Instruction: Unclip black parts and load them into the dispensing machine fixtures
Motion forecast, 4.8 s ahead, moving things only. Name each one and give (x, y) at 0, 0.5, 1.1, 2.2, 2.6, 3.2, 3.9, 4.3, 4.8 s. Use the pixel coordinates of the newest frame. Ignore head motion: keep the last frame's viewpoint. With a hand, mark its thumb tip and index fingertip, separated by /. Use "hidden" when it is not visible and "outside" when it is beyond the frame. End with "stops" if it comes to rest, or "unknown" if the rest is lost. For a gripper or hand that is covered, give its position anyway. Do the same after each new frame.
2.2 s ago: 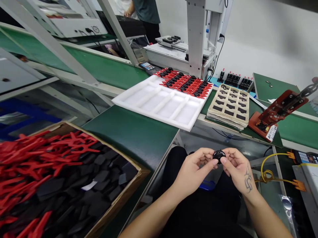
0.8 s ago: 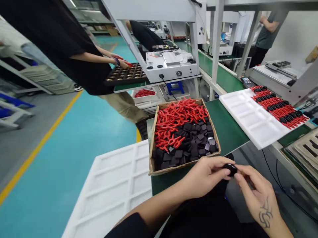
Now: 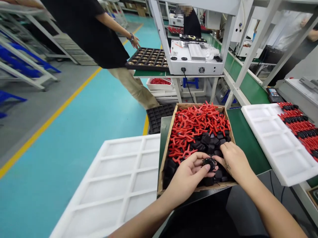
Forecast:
round black watch case: (209, 164) (207, 165) (208, 168) (206, 166) (205, 166) (199, 164) (199, 165) (201, 163) (203, 165)
black square pad: hidden (227, 155) (214, 168) (209, 168) (206, 169) (199, 166) (200, 166) (201, 164) (204, 166)
red spring clip: hidden hidden hidden hidden hidden hidden hidden (220, 147) (224, 166)
left hand: (214, 164)/(211, 160) (209, 163)/(210, 156) (208, 167)/(213, 158) (206, 166)/(214, 157) (210, 171)/(211, 159) (201, 167)/(203, 157) (202, 167)/(203, 157) (203, 166)/(204, 157) (205, 168)/(207, 157)
right hand: (216, 154)/(221, 156) (227, 155)/(222, 150) (216, 174)/(210, 164) (214, 173)/(207, 164) (211, 175)/(207, 160) (199, 132)/(203, 135) (204, 134)/(206, 138) (224, 149)/(225, 155) (226, 174)/(222, 165)

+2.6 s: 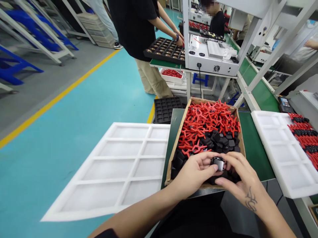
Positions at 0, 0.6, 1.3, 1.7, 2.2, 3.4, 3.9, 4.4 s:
round black watch case: (217, 163) (213, 160) (214, 160) (215, 159) (216, 161) (219, 165) (231, 171) (242, 167)
black square pad: (219, 165) (213, 161) (214, 161) (215, 160) (217, 162) (219, 167) (231, 172) (241, 168)
red spring clip: hidden hidden hidden (234, 147) (236, 166) (228, 168) (241, 176) (251, 173)
left hand: (223, 168)/(222, 157) (217, 162)/(216, 153) (218, 163)/(217, 153) (218, 162)/(217, 153) (220, 164)/(220, 154) (223, 169)/(224, 158) (212, 151)/(216, 142) (211, 124)/(212, 126)
right hand: (222, 173)/(220, 157) (211, 129)/(214, 133) (216, 131)/(217, 136) (238, 149)/(238, 155) (238, 174)/(233, 164) (230, 172)/(224, 167) (247, 177)/(238, 172) (258, 176)/(247, 169)

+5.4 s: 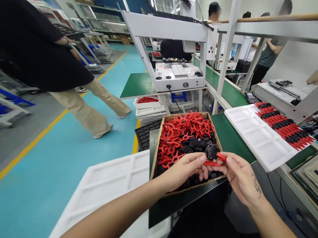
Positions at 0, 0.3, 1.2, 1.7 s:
round black watch case: (212, 151) (216, 154) (218, 165) (219, 165)
black square pad: (213, 153) (217, 155) (218, 167) (220, 166)
red spring clip: (222, 157) (226, 159) (225, 168) (228, 169)
right hand: (227, 157)/(219, 155) (232, 158)/(225, 155) (230, 168)/(225, 165) (231, 169)/(226, 166)

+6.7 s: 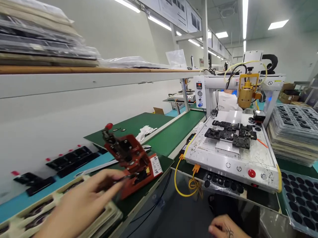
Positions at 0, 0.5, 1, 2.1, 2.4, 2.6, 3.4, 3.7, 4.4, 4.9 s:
round black watch case: (127, 178) (210, 183) (239, 171) (299, 153) (287, 146) (268, 134) (247, 131) stops
round black watch case: (249, 130) (249, 130) (249, 130) (248, 131) (249, 130) (248, 118) (228, 132) (221, 141) (224, 168) (216, 181)
left hand: (122, 178)/(123, 179) (203, 188)/(211, 186) (228, 170)/(234, 158) (251, 132)/(246, 130) (253, 130)/(249, 128) (249, 123)/(247, 119) (231, 139)/(230, 132) (221, 147)/(221, 139) (221, 177)/(225, 164) (215, 188)/(219, 174)
right hand: (209, 227)/(210, 232) (210, 201)/(209, 175) (237, 180)/(237, 167) (295, 157)/(296, 150) (283, 149)/(285, 145) (264, 138)/(266, 134) (244, 133)/(246, 134) (246, 132)/(246, 133) (246, 132)/(248, 132) (251, 128)/(249, 131)

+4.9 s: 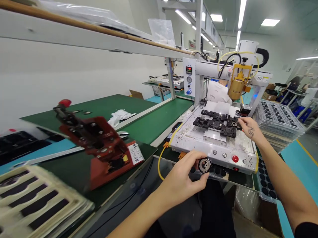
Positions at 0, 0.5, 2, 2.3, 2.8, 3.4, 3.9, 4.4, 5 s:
round black watch case: (204, 165) (200, 173) (199, 180) (199, 181) (200, 180) (199, 178) (199, 178) (200, 175) (211, 179)
left hand: (203, 172)/(208, 159) (202, 182)/(204, 168) (209, 194)/(202, 177) (210, 195)/(202, 178) (207, 195)/(203, 177) (202, 190)/(203, 174) (201, 189)/(203, 171) (199, 186)/(204, 174) (211, 190)/(215, 178)
right hand: (239, 119)/(236, 123) (210, 179)/(207, 169) (210, 182)/(206, 175) (210, 183)/(206, 175) (211, 185)/(207, 175) (211, 185)/(207, 174) (211, 184)/(207, 174) (220, 177)/(216, 171) (234, 173)/(232, 172)

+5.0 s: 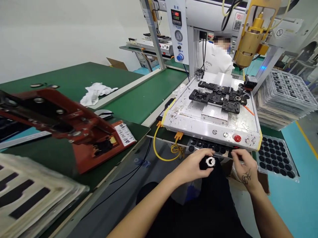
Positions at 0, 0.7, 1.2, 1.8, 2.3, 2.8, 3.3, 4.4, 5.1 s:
round black watch case: (211, 161) (186, 152) (186, 151) (191, 155) (188, 168) (187, 173) (186, 175) (185, 177) (184, 177)
round black back cover: hidden hidden hidden (208, 158) (204, 161) (206, 164) (206, 167) (189, 175) (200, 168)
left hand: (210, 170)/(214, 158) (190, 158)/(187, 152) (190, 157)/(187, 151) (191, 162)/(193, 151) (193, 177)/(188, 161) (183, 175)/(190, 163) (179, 175)/(188, 163) (181, 177)/(188, 164) (178, 178)/(186, 165)
right hand: (235, 153)/(233, 152) (194, 149)/(191, 149) (193, 155)/(189, 154) (208, 160)/(206, 160) (203, 160)/(207, 161) (206, 160)/(210, 163) (206, 163)/(209, 166) (193, 171)/(197, 177) (202, 163)/(205, 169)

